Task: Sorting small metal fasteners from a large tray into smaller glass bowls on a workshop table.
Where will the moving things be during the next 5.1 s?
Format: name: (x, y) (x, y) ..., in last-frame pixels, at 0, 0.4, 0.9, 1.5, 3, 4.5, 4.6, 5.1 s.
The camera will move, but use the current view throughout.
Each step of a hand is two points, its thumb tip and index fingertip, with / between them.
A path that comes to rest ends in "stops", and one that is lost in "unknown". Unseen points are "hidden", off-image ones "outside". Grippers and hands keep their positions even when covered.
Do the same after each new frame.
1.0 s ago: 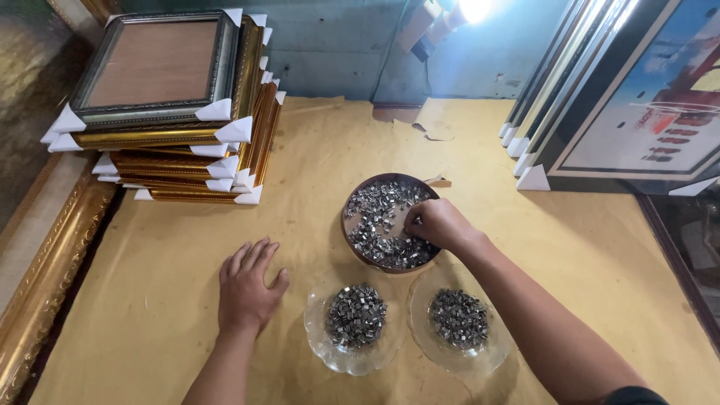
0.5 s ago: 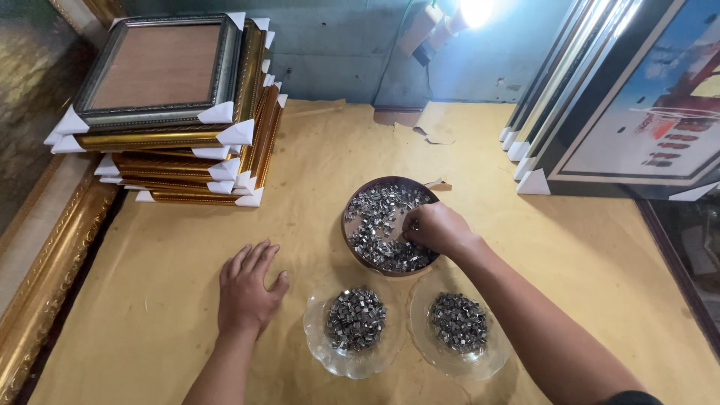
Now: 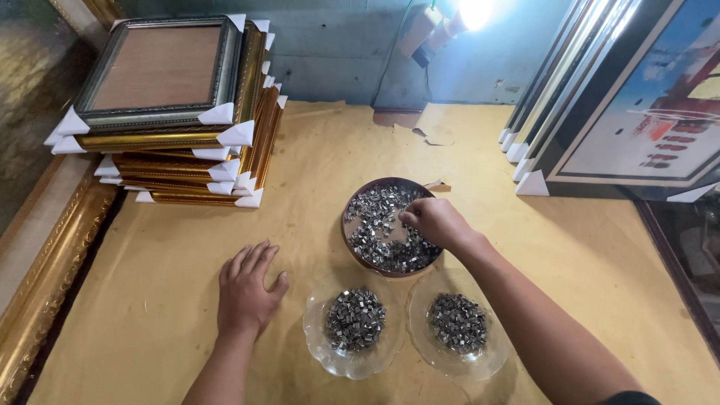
pinch of small metal fasteners: (407, 220) (412, 220) (405, 230) (405, 230) (452, 296) hidden hidden hidden
right hand: (399, 216)/(408, 222) (410, 222)/(404, 224) (401, 232)/(401, 232) (401, 243)/(398, 239) (472, 292)/(451, 282) (400, 209)/(399, 209) (400, 206)/(402, 214) (390, 214)/(387, 216)

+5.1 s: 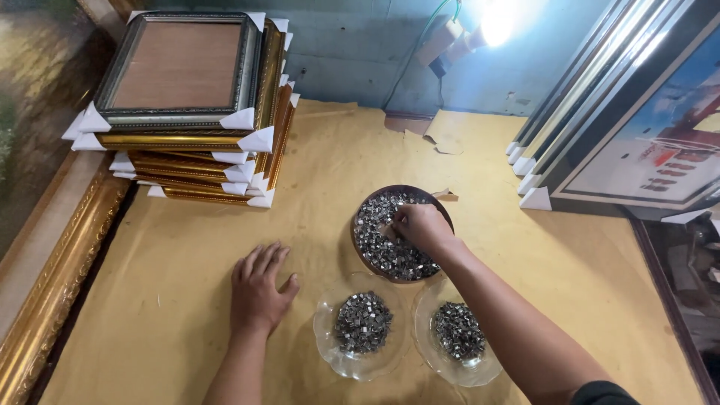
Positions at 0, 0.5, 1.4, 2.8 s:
pinch of small metal fasteners: (397, 223) (401, 203) (409, 213) (406, 216)
right hand: (399, 223)/(396, 224) (395, 207)/(392, 203) (405, 215)/(405, 217) (405, 216)/(402, 222)

